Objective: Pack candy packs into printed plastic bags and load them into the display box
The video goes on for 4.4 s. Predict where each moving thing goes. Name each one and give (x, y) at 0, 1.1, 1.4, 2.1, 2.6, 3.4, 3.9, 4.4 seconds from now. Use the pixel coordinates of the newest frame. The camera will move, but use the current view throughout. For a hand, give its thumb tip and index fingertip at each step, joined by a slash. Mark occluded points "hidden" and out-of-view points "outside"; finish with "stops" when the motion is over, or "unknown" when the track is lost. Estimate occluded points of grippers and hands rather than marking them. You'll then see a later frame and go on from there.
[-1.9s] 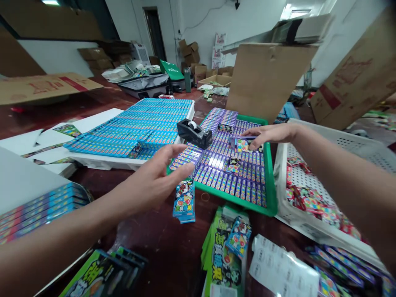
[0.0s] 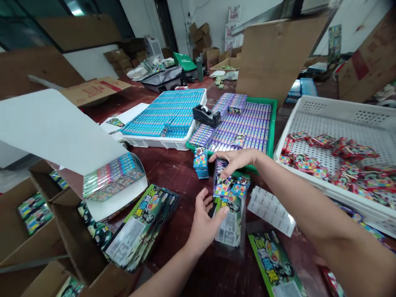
stack of purple candy packs: (222, 180) (226, 172) (222, 171) (224, 169) stops
blue candy pack: (241, 186) (241, 186) (241, 186) (253, 191) (262, 194) outside outside hidden
purple candy pack: hidden hidden hidden hidden (279, 194) outside outside outside
green printed plastic bag: (275, 266) (275, 266) (275, 266) (275, 266) (275, 266) outside outside outside
left hand: (224, 203)/(208, 187) (228, 174)/(226, 176) (226, 173)/(225, 175) (223, 241)/(223, 217) (258, 216)/(264, 187) outside outside outside
right hand: (223, 179)/(210, 164) (253, 187)/(247, 177) (259, 205)/(262, 177) (237, 200)/(239, 164) (274, 206)/(269, 173) outside outside outside

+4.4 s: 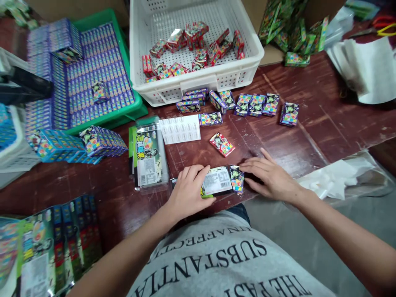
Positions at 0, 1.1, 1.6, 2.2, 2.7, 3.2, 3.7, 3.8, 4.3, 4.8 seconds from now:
red candy pack: (222, 144) (212, 136) (223, 145) (217, 165) (212, 159) hidden hidden hidden hidden hidden
green candy pack: (297, 59) (297, 59) (297, 59) (288, 53) (238, 141) (224, 168) (203, 150) (198, 149) (201, 142) (189, 160)
green printed plastic bag: (207, 182) (209, 172) (201, 175) (198, 174) (195, 174) (201, 179) (201, 186) (199, 184) (198, 186) (198, 188)
left hand: (212, 197)/(213, 167) (222, 173)/(222, 153) (217, 175)/(208, 150) (220, 165)/(221, 157) (204, 180)/(199, 152) (209, 188)/(206, 160) (190, 170)/(186, 150) (188, 168)/(181, 148) (182, 170)/(171, 150) (182, 174)/(175, 155)
right hand: (245, 184)/(232, 168) (219, 136)/(220, 124) (222, 153)/(222, 139) (280, 48)/(311, 40) (243, 151)/(236, 120) (226, 182)/(209, 154) (209, 152)/(204, 141) (203, 142)/(199, 135) (204, 135)/(203, 132) (199, 157)/(194, 156)

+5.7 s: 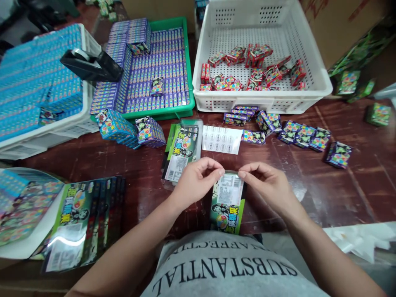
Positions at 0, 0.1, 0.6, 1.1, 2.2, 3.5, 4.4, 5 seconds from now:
blue candy pack: hidden hidden hidden hidden hidden (267, 163) (252, 185) (232, 193)
green printed plastic bag: (227, 203) (227, 202) (227, 196) (227, 196) (241, 172) (240, 205) (234, 211) (230, 214)
left hand: (225, 170)/(223, 171) (225, 169)/(223, 171) (225, 168)/(225, 170) (222, 163)/(222, 164) (218, 169)/(212, 143) (247, 207)/(244, 173) (237, 219)/(238, 189) (223, 206)/(220, 189)
right hand: (241, 173)/(241, 173) (241, 170)/(242, 172) (232, 136)/(227, 130) (226, 142)/(223, 145) (286, 197)/(320, 169) (266, 172)/(303, 126) (265, 193)/(261, 155) (247, 206)/(254, 171)

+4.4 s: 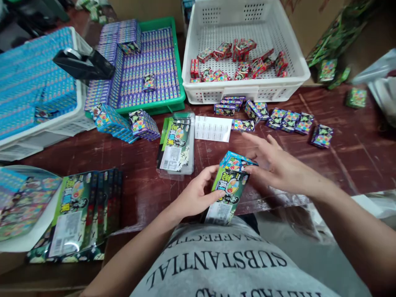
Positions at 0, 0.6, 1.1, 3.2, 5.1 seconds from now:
blue candy pack: (238, 163) (221, 172) hidden hidden hidden
green printed plastic bag: (226, 194) (222, 197) (217, 200) (109, 221) outside
left hand: (226, 195)/(226, 169) (212, 185)/(210, 170) (204, 182)/(206, 177) (51, 269)/(74, 257) (41, 261)/outside
right hand: (249, 169)/(243, 134) (235, 183)/(238, 149) unknown

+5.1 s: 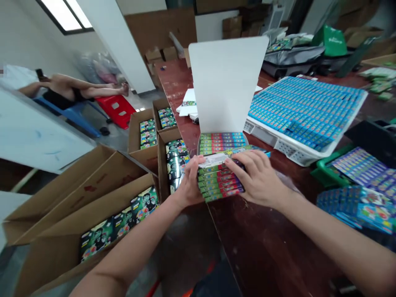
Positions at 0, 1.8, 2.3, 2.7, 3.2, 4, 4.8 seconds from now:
stack of filled candy bags: (223, 177) (221, 171) (218, 164) (219, 162) (229, 160) hidden hidden
display box with white-lined lid: (224, 153) (224, 153) (224, 153) (224, 153) (224, 152) (225, 151) (252, 138)
left hand: (215, 202)/(200, 161) (214, 150)/(217, 139) (203, 140)/(212, 137) (205, 163)/(205, 149) unknown
right hand: (238, 190)/(226, 166) (233, 186)/(244, 162) (226, 181)/(220, 153) (216, 174)/(217, 153) (298, 117)/(287, 101) (242, 174)/(235, 162) outside

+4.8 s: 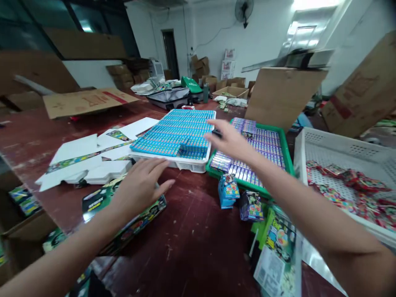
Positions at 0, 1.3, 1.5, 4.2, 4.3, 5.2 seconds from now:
left hand: (172, 183)/(171, 165) (229, 144)/(235, 134) (228, 145)/(235, 132) unknown
right hand: (203, 144)/(203, 131) (236, 133)/(238, 134) (238, 137)/(242, 136) outside/(89, 283) outside/(97, 280) outside/(86, 293)

